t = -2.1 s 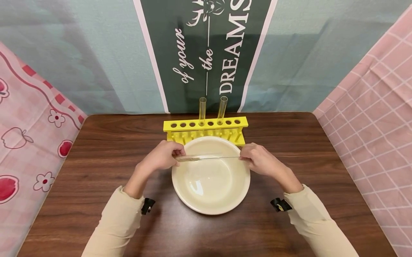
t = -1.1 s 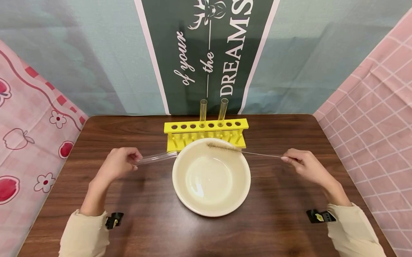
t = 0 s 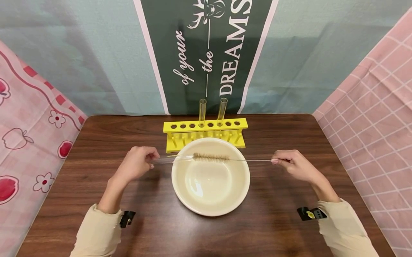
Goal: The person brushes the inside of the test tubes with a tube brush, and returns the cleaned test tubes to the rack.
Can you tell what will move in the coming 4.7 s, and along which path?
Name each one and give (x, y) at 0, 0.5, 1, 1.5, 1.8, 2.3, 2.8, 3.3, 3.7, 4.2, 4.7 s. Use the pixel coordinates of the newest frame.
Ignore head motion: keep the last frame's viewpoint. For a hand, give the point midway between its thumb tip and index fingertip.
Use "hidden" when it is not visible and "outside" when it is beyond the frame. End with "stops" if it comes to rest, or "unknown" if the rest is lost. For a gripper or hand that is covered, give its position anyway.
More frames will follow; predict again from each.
wire tube brush with tan bristles: (236, 159) (232, 160) (230, 159) (221, 159) (218, 159) (207, 163) (201, 164) (199, 163) (198, 164) (205, 165) (212, 164)
clear glass test tube: (167, 159) (168, 159) (166, 158) (171, 159) (174, 159) (182, 161) (187, 163) (186, 164) (184, 164) (187, 165) (190, 164)
left hand: (156, 164) (158, 163) (159, 161) (166, 160) (167, 160) (178, 161) (184, 163) (184, 164) (184, 165) (185, 168) (184, 169)
right hand: (280, 165) (277, 165) (271, 162) (262, 163) (259, 164) (246, 168) (239, 170) (237, 168) (236, 171) (236, 168) (238, 167)

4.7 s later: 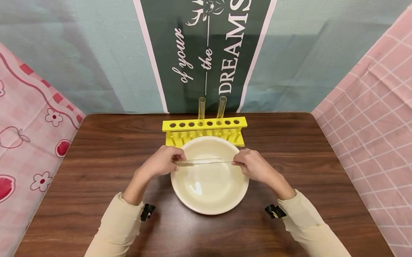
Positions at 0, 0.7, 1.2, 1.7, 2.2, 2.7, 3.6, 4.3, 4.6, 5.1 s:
wire tube brush with tan bristles: (212, 163) (215, 162) (225, 158) (225, 157) (240, 154) (242, 157) (238, 164) (238, 167) stops
clear glass test tube: (189, 163) (187, 163) (173, 161) (168, 162) (146, 153) (147, 143) (164, 112) (170, 99) (172, 106) (172, 116)
left hand: (183, 168) (181, 169) (166, 167) (158, 167) (137, 161) (142, 153) (166, 120) (174, 109) (175, 113) (175, 121)
right hand: (238, 165) (242, 163) (259, 158) (267, 157) (278, 161) (282, 166) (282, 171) stops

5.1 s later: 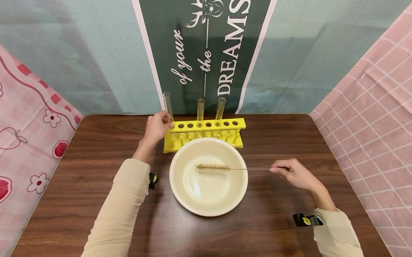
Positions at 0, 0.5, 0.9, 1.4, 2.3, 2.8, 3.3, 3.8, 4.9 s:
clear glass test tube: (200, 119) (200, 119) (200, 119) (200, 119) (200, 119) (200, 118) (200, 119) (201, 116) (205, 99)
left hand: (174, 122) (174, 124) (174, 125) (169, 128) (200, 122) (203, 122) (204, 123) (204, 122) (208, 108)
right hand: (279, 174) (278, 174) (279, 174) (278, 173) (273, 169) (272, 170) stops

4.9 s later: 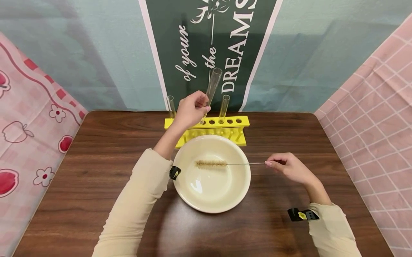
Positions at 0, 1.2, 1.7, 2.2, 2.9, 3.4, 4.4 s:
wire tube brush with tan bristles: (234, 164) (236, 164) (242, 158) (244, 153) (242, 156) (242, 159) (241, 162)
clear glass test tube: (209, 96) (172, 142) (165, 152) (167, 154) (168, 156) (169, 158) (169, 161)
left hand: (212, 105) (166, 147) (161, 156) (161, 158) (164, 161) (165, 162) (166, 164)
right hand: (273, 167) (276, 166) (286, 160) (290, 156) (288, 159) (287, 163) (286, 163)

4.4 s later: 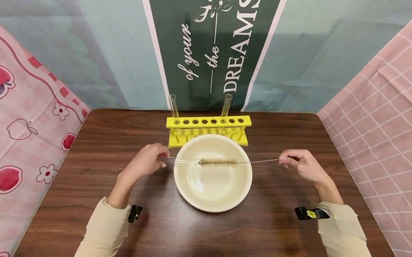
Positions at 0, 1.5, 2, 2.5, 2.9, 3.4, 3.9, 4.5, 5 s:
wire tube brush with tan bristles: (243, 162) (236, 162) (234, 160) (229, 157) (222, 157) (214, 158) (206, 161) (203, 156) (201, 158)
clear glass test tube: (171, 160) (170, 159) (169, 157) (171, 152) (174, 152) (182, 154) (193, 158) (191, 156) (189, 156)
left hand: (168, 163) (170, 161) (170, 159) (172, 154) (176, 152) (182, 155) (192, 158) stops
right hand: (288, 163) (278, 165) (277, 165) (269, 161) (264, 162) (257, 165) (246, 166) (242, 163) (239, 164)

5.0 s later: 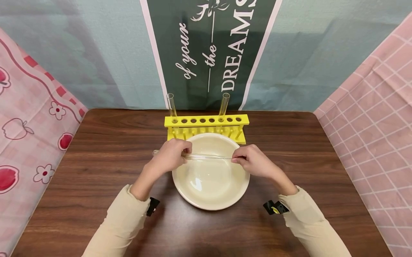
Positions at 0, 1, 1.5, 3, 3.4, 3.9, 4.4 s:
wire tube brush with tan bristles: (199, 157) (211, 159) (215, 160) (222, 158) (226, 158) (232, 157) (230, 160)
clear glass test tube: (187, 155) (191, 158) (189, 158) (168, 159) (158, 158) (153, 156) (158, 157)
left hand: (189, 159) (188, 163) (184, 163) (160, 164) (151, 164) (147, 161) (151, 161)
right hand: (237, 162) (240, 162) (244, 162) (261, 161) (267, 162) (274, 165) (270, 166)

